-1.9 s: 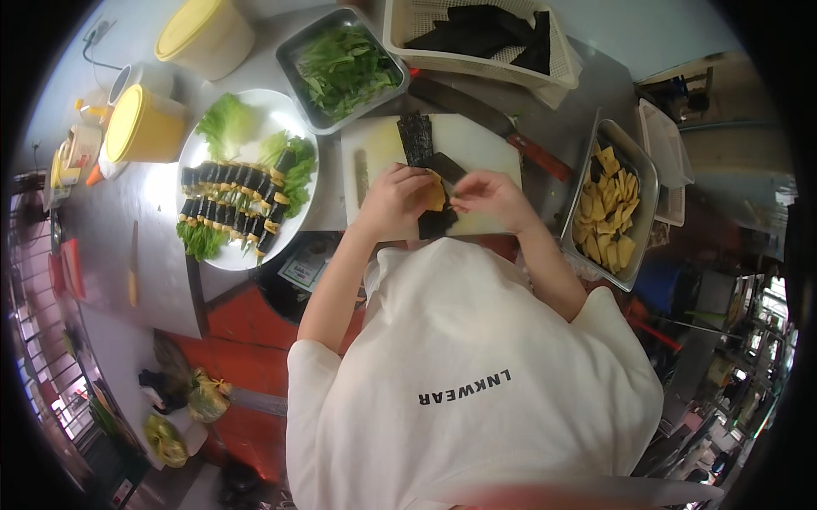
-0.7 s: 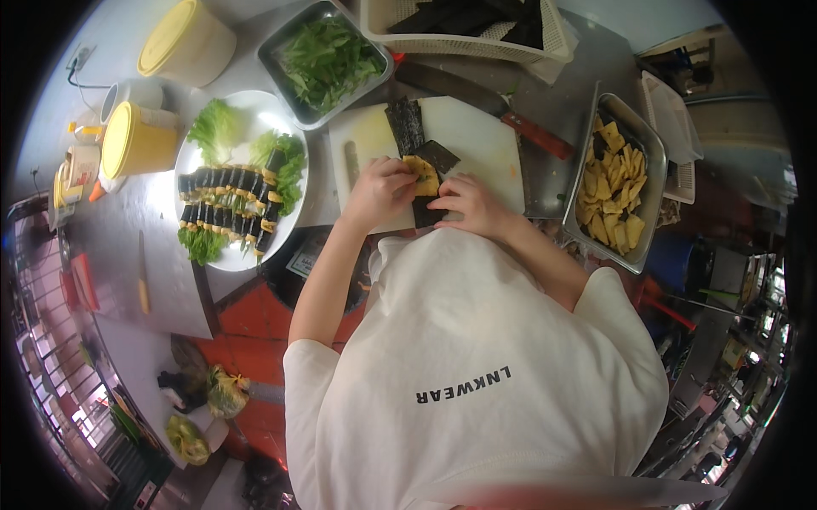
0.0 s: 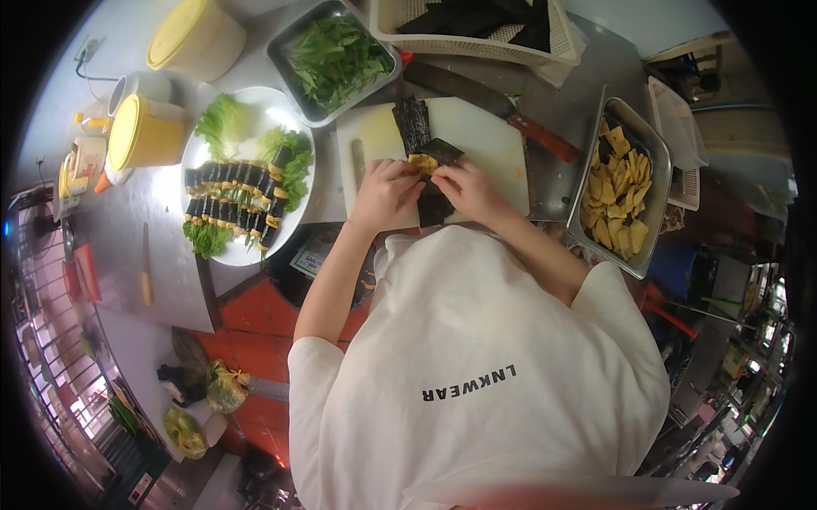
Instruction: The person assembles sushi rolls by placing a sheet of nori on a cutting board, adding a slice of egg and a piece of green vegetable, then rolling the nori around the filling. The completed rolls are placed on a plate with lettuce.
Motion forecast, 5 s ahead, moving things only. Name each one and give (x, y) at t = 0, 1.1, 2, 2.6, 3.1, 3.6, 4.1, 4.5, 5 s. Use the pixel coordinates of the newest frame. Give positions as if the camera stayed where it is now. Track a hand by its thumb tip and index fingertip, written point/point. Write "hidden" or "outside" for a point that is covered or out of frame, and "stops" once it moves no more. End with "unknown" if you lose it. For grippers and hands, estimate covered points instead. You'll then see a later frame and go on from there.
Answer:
dark nori strip (first roll wrapper): (423, 168) (420, 155) (420, 152) (420, 149) (418, 144) (418, 133) (415, 114) (413, 108) (409, 101)
left hand: (423, 193)/(418, 179) (418, 169)/(417, 157) (423, 186)/(402, 139) (414, 160)/(417, 145) (413, 160)/(414, 140) (413, 148)/(414, 133) (410, 129)/(409, 115) (409, 121)/(408, 109) (405, 113)/(406, 100)
right hand: (437, 183)/(436, 173) (433, 176)/(430, 160) (430, 160)/(426, 152) (436, 163)/(425, 151) (432, 151)/(425, 136) (428, 144)/(419, 129) (426, 127)/(418, 114) (425, 125)/(417, 113) (423, 117)/(413, 100)

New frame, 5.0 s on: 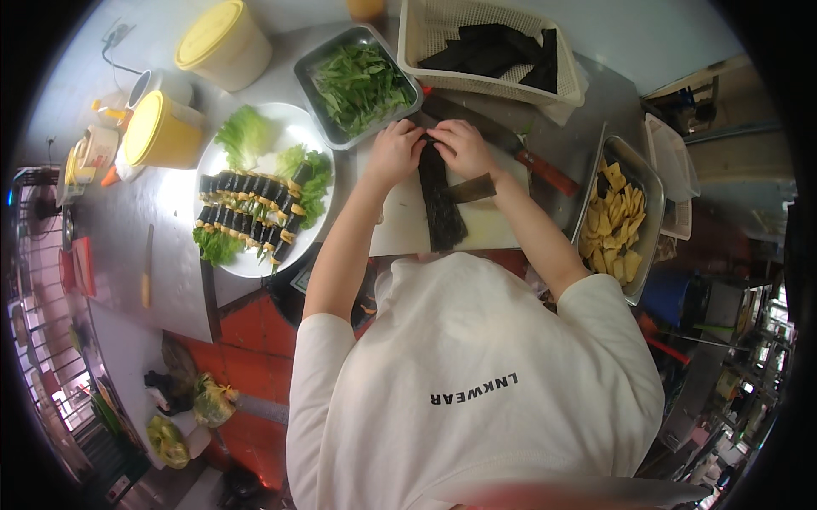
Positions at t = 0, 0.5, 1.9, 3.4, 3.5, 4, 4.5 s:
dark nori strip (first roll wrapper): (426, 133) (428, 131) (297, 155) stops
yellow egg slice: hidden hidden hidden (649, 213) (621, 193) (436, 204) (437, 207)
short nori scrap: (472, 190) (435, 191) hidden hidden hidden hidden hidden
left hand: (421, 144)/(421, 131) (448, 189)/(444, 175) (459, 199)/(458, 178) (433, 243)/(428, 199) (435, 244)/(429, 198) (442, 251)/(420, 175) (441, 227)/(415, 179)
right hand: (436, 149)/(429, 131) (434, 138)/(431, 124) (301, 164)/(297, 155) (650, 215)/(650, 213) (624, 199)/(623, 193) (442, 206)/(446, 197) (368, 102)/(370, 95)

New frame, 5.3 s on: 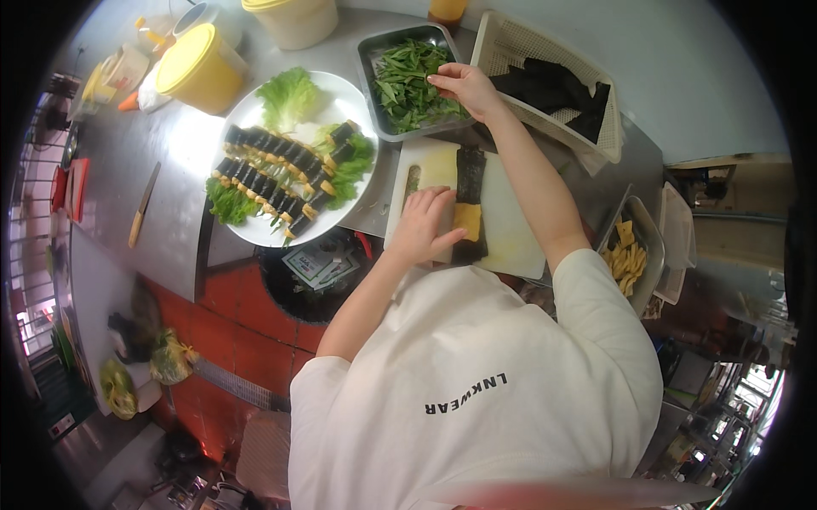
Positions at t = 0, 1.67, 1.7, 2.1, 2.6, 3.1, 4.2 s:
green vegetable sprig: (425, 76) (453, 187) (459, 201) (454, 211) hidden hidden hidden
left hand: (461, 232)/(452, 192) (434, 192)/(442, 184) (436, 197)/(442, 188) (450, 225)/(456, 217) (449, 228)/(457, 218) (453, 263)/(457, 219) (456, 244)/(456, 219)
right hand: (427, 77)/(426, 76) (457, 197)/(457, 190) (461, 204)/(460, 197) (461, 217)/(463, 211) (471, 261)/(470, 249) (468, 253)/(470, 250) (472, 229)/(471, 217)

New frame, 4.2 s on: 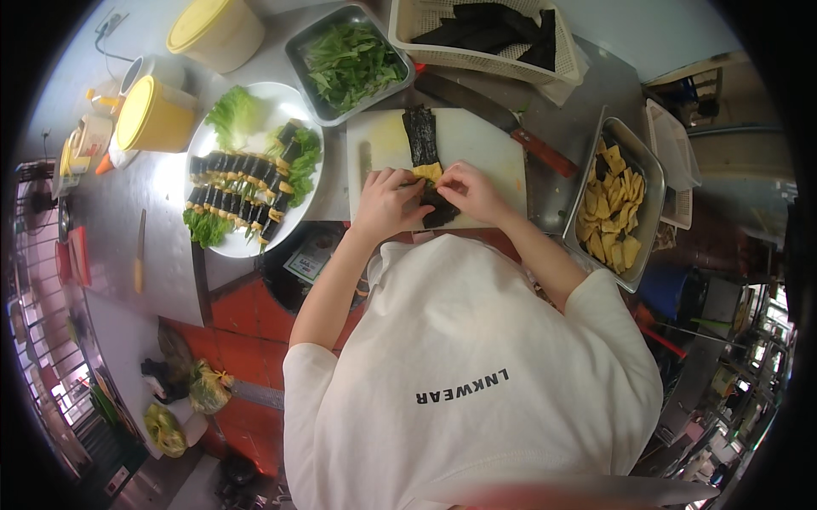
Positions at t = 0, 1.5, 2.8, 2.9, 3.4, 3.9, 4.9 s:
dark nori strip (second roll wrapper): (428, 171) (429, 174) (426, 163) (427, 163) (426, 164) (423, 157) (423, 129)
yellow egg slice: (428, 173) (424, 169) hidden hidden hidden (412, 158) hidden
left hand: (428, 210)/(422, 185) (422, 184)/(422, 175) (427, 199)/(421, 147) (427, 192)/(431, 161) (420, 178)/(421, 159) (435, 237)/(444, 211) (418, 140)/(417, 133)
right hand: (442, 191)/(438, 179) (436, 189)/(431, 175) (435, 169)/(433, 162) (435, 168)/(433, 161) (437, 173)/(428, 159) (433, 161)/(428, 152) (428, 143)/(425, 131)

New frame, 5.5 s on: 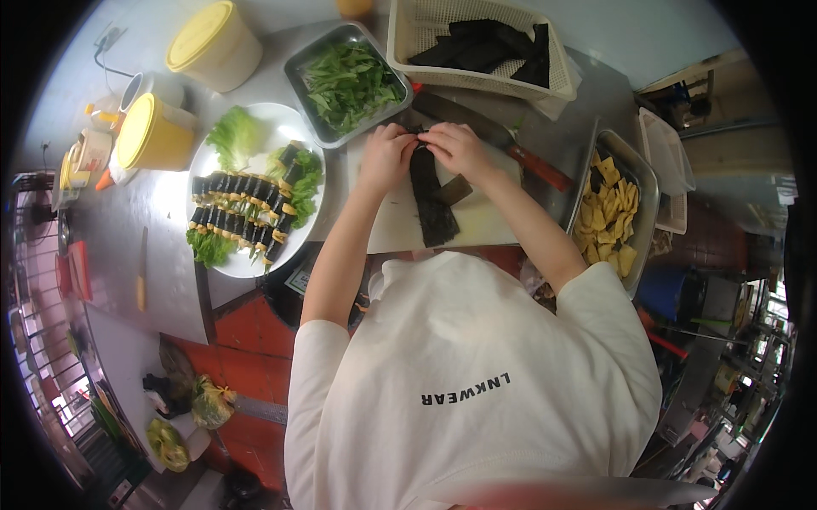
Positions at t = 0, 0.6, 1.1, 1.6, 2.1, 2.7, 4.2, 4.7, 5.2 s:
dark nori strip (second roll wrapper): (420, 134) (419, 130) (425, 165) (274, 142) (259, 145) stops
yellow egg slice: hidden hidden hidden hidden hidden (605, 205) (427, 196) stops
green vegetable sprig: hidden hidden hidden hidden hidden hidden hidden (364, 90) (392, 150)
left hand: (414, 145)/(414, 138) (437, 174)/(434, 165) (416, 162)/(420, 160) (453, 201)/(451, 175) (425, 210)/(427, 204) (419, 221)/(422, 186) (446, 230)/(421, 168) (447, 221)/(420, 169) (436, 216)/(409, 167)
right hand: (428, 151)/(423, 140) (428, 138)/(426, 125) (433, 169)/(427, 159) (273, 146)/(274, 136) (551, 124)/(547, 119) (597, 212)/(605, 212) (369, 104)/(367, 99) (368, 92)/(369, 86) (408, 150)/(402, 146)

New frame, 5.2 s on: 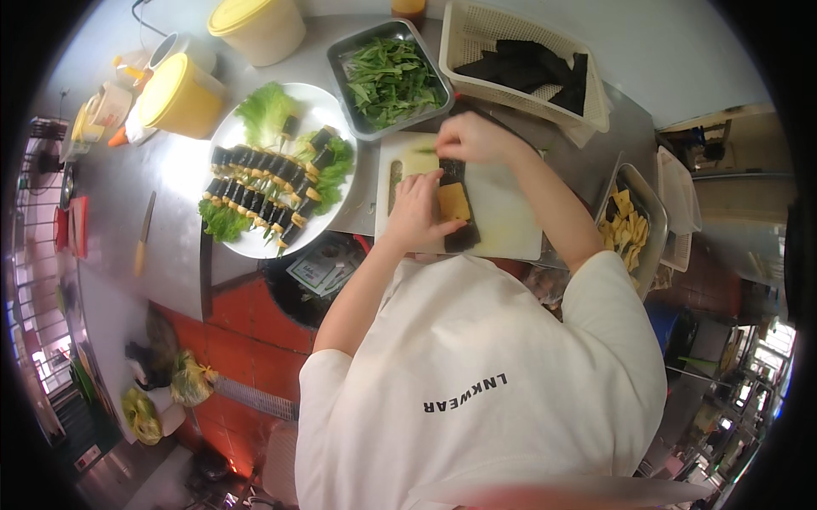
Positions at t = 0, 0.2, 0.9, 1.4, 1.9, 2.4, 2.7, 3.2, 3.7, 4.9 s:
dark nori strip (third roll wrapper): (456, 191) (456, 191) (454, 190) (456, 194) (455, 195) (454, 193) (452, 191) (453, 186) (453, 174) (452, 143)
yellow egg slice: (452, 203) (452, 203) (454, 201) (452, 195) (453, 189) (451, 186) (451, 184) hidden hidden hidden
green vegetable sprig: (426, 152) (445, 201) (454, 209) (455, 204) hidden hidden hidden hidden hidden hidden
left hand: (459, 224)/(440, 171) (454, 226)/(441, 174) (445, 213)/(449, 205) (445, 219)/(445, 210) (446, 208)/(446, 200) (446, 203)/(448, 191) (445, 205)/(448, 190) (446, 196)/(449, 184) (442, 182)/(445, 170) (444, 159)/(445, 148)
right hand: (443, 155)/(436, 150) (463, 203)/(460, 199) (470, 248)/(466, 235) (466, 214)/(465, 210) (457, 214)/(457, 200) (461, 207)/(456, 196) (458, 202)/(455, 188) (457, 189)/(454, 182) (457, 187)/(454, 175) (457, 161)/(451, 147)

